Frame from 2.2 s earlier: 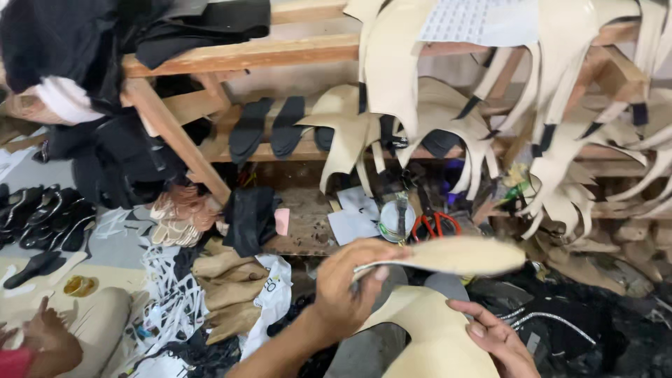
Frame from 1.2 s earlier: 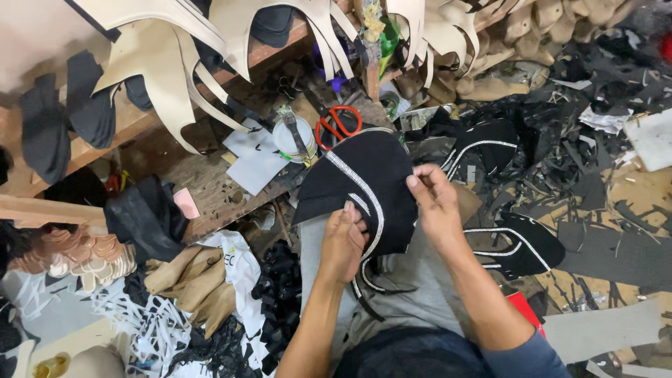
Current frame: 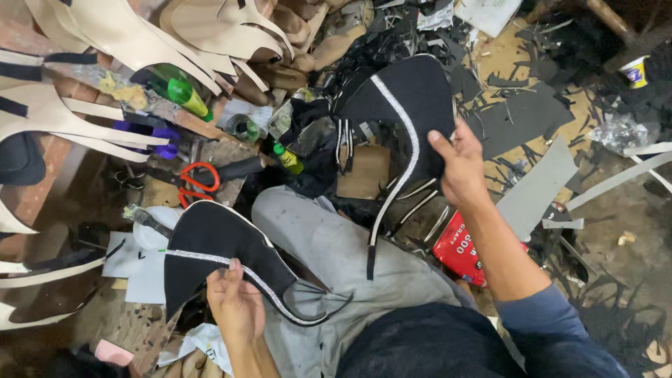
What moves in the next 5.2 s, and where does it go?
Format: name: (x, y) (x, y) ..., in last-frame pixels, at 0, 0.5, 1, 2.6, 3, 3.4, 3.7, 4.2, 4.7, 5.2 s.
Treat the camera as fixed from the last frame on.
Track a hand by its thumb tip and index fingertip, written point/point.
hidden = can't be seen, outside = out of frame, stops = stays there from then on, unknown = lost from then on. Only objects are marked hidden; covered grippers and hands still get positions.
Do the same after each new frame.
black shoe upper with rhinestone strip: (404, 110) (441, 155) stops
black shoe upper with rhinestone strip: (223, 250) (232, 248) (296, 168) hidden (342, 112) stops
left hand: (233, 262)/(228, 266) (244, 257)/(241, 247) (314, 186)/(307, 167) (263, 272)/(228, 262) (138, 318)/(92, 320) outside outside outside unknown
right hand: (428, 134)/(432, 112) (461, 156)/(469, 150) (345, 204)/(332, 190) (277, 95)/(270, 91) (52, 159)/(17, 145) unknown

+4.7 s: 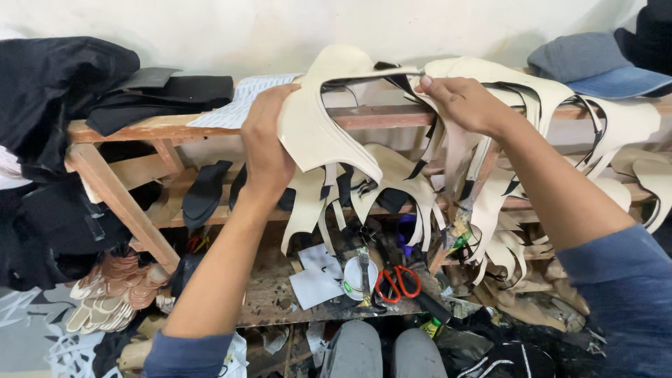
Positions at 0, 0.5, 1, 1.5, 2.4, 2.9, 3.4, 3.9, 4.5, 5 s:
black shoe upper with rhinestone strip: hidden hidden outside outside outside outside outside outside outside (534, 370)
black shoe upper with rhinestone strip: (320, 116) (357, 202) outside (388, 346) outside outside outside outside outside outside
black shoe upper with rhinestone strip: hidden (333, 146) (355, 377) (351, 344) outside outside outside outside outside outside
left hand: (308, 112)/(297, 83) (210, 240)/(265, 249) outside outside outside outside outside outside outside outside
right hand: (421, 81)/(419, 89) (428, 276)/(436, 206) outside outside outside outside outside outside outside outside

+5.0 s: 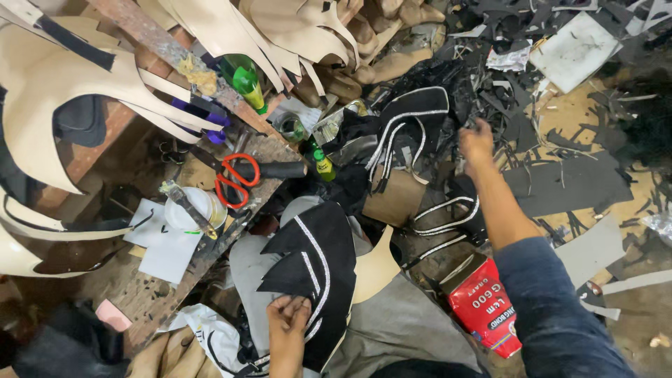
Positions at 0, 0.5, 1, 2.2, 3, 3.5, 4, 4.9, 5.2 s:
black shoe upper with rhinestone strip: (315, 247) (326, 241) (341, 231) (405, 129) (405, 129) (405, 129) (405, 129) hidden hidden
black shoe upper with rhinestone strip: (294, 275) (314, 268) (314, 275) (326, 252) (323, 262) (369, 253) (384, 255) (493, 128) (448, 137)
black shoe upper with rhinestone strip: hidden hidden hidden hidden hidden (315, 264) (321, 255) (298, 274) (294, 285)
left hand: (304, 306)/(290, 299) (324, 285)/(320, 280) (328, 287)/(319, 273) (332, 273)/(331, 294) (319, 279)/(326, 283) (325, 287)/(318, 274) (322, 289)/(313, 267) (287, 283)/(296, 287) (281, 297)/(288, 293)
right hand: (456, 119)/(468, 105) (366, 231)/(361, 222) (374, 231)/(375, 225) (376, 218)/(365, 219) (346, 252)/(348, 234) (380, 219)/(383, 216) (410, 206)/(411, 202) (546, 149)/(561, 126) (470, 157)/(481, 122)

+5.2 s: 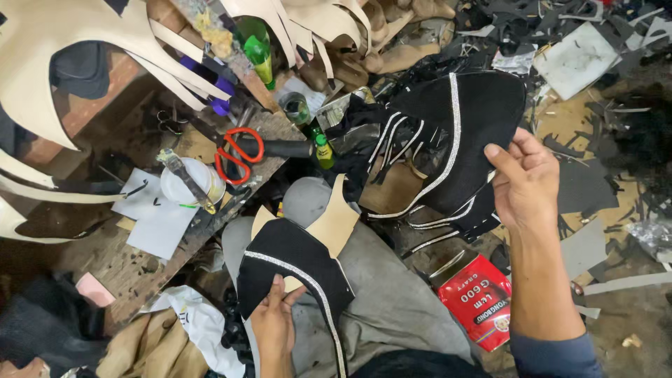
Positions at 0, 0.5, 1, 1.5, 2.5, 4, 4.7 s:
black shoe upper with rhinestone strip: (462, 126) (405, 119) (405, 119) (405, 119) hidden hidden hidden
black shoe upper with rhinestone strip: (292, 268) (292, 262) (302, 251) (302, 259) (418, 106) stops
black shoe upper with cream lining: (331, 223) (331, 223) (326, 225) (323, 229) (317, 239) (370, 186) (486, 92)
left hand: (278, 279)/(285, 275) (287, 277)/(292, 273) (293, 267)/(301, 277) (303, 270)/(306, 260) (300, 273)/(291, 253) (370, 288)/(370, 276) (316, 281)/(317, 262)
right hand: (487, 145)/(501, 110) (493, 85)/(514, 77) (357, 215)/(350, 212) (334, 257)/(341, 246) (459, 107)/(481, 79) (405, 217)/(388, 173) (498, 118)/(509, 87)

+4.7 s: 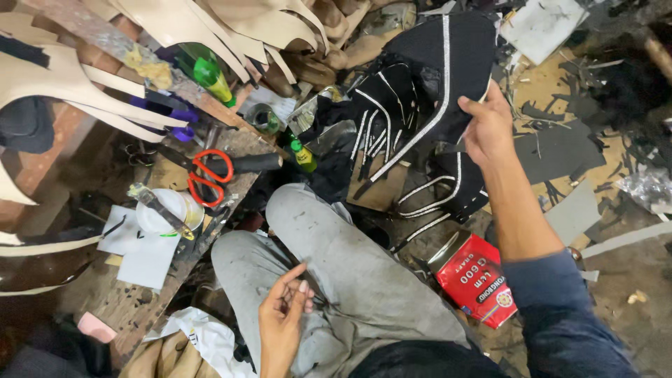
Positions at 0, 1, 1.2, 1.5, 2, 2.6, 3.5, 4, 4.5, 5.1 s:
black shoe upper with cream lining: (446, 73) (380, 98) stops
black shoe upper with rhinestone strip: (37, 79) (37, 79) (37, 79) outside outside (173, 264) (304, 227) (416, 177) (472, 165) (452, 191)
black shoe upper with rhinestone strip: hidden hidden hidden hidden hidden (124, 328) (311, 273) (330, 246) (311, 238) (321, 236)
black shoe upper with rhinestone strip: hidden hidden hidden hidden hidden (138, 322) (335, 278) (339, 276) (324, 268) (329, 262)
black shoe upper with rhinestone strip: hidden hidden hidden hidden hidden (135, 347) (348, 286) (352, 286) (336, 279) (341, 272)
left hand: (305, 287)/(305, 268) (113, 268)/(81, 255) (36, 201)/outside (86, 88)/(52, 25) (41, 108)/(40, 75) outside (282, 282)/(308, 267) (312, 288)/(302, 260) (300, 297)/(285, 263) (315, 293)/(315, 274)
right hand: (459, 99)/(466, 66) (291, 240)/(270, 202) (286, 242)/(264, 203) (284, 245)/(261, 205) (289, 243)/(270, 204) (278, 274)/(263, 236) (326, 228)/(322, 201) (439, 167)/(440, 161) (507, 165)/(509, 161) (353, 225)/(351, 197)

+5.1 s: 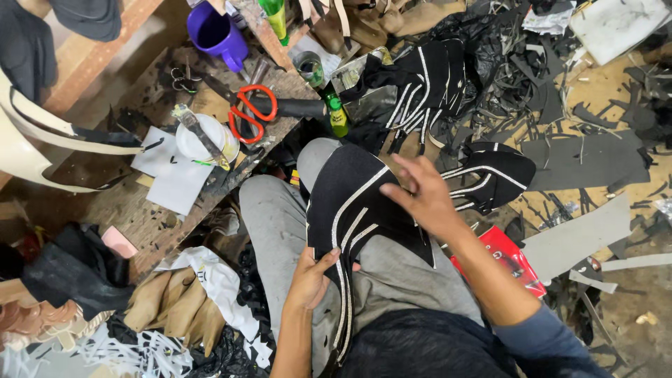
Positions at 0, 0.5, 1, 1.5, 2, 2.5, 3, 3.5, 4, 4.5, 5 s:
black shoe upper with rhinestone strip: (357, 191) (401, 178) (380, 190) (487, 136) (500, 171) (488, 177) (488, 177) (488, 177) hidden hidden hidden
black shoe upper with rhinestone strip: (355, 223) (367, 227) (367, 236) (367, 210) (372, 206) (371, 204) (455, 133) (514, 141) (493, 170) stops
black shoe upper with rhinestone strip: (364, 234) (365, 238) (366, 241) (366, 244) (368, 241) (369, 239) (374, 209) (369, 208) (369, 205) (369, 205) (397, 145)
left hand: (336, 249)/(338, 232) (325, 244)/(331, 220) (319, 240)/(336, 241) (318, 240)/(335, 250) (330, 243)/(339, 238) (337, 246)/(345, 245) (342, 249)/(341, 223) (337, 249)/(330, 223) (342, 256)/(328, 219) (342, 255)/(333, 222) (316, 249)/(305, 223)
right hand: (388, 189)/(391, 160) (427, 167)/(436, 163) (408, 178)/(414, 169) (521, 136)/(536, 118) (537, 177)/(554, 171) (406, 209)/(410, 193) (488, 167)/(500, 164) (552, 163)/(561, 159) (527, 173)/(529, 165) (409, 214)/(404, 192) (438, 160)/(435, 145)

